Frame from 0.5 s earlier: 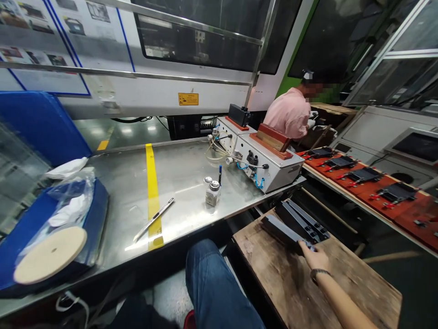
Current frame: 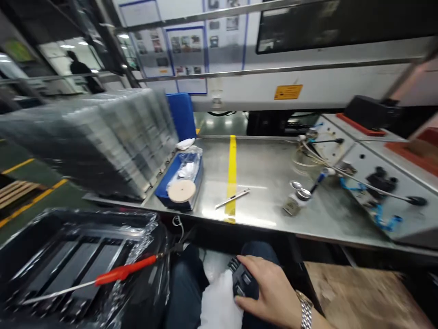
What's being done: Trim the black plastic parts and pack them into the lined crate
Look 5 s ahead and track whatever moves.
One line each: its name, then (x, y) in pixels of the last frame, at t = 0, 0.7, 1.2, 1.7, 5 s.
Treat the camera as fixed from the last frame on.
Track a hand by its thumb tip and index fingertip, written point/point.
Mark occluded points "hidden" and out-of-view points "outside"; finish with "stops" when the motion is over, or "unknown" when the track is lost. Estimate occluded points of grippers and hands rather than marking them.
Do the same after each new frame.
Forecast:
black plastic housing: (244, 280) (185, 301) (183, 311) (180, 317) outside
slim metal trimming knife: (233, 198) (232, 236) (218, 271) outside (215, 303)
left hand: (236, 295)/(234, 275) (172, 275)/(180, 271) (164, 281)/(180, 270) (158, 290)/(163, 286) (159, 322)/(185, 306)
right hand: (240, 286)/(238, 256) (239, 243)/(233, 237) (235, 276)/(225, 268) outside (239, 306)/(226, 298)

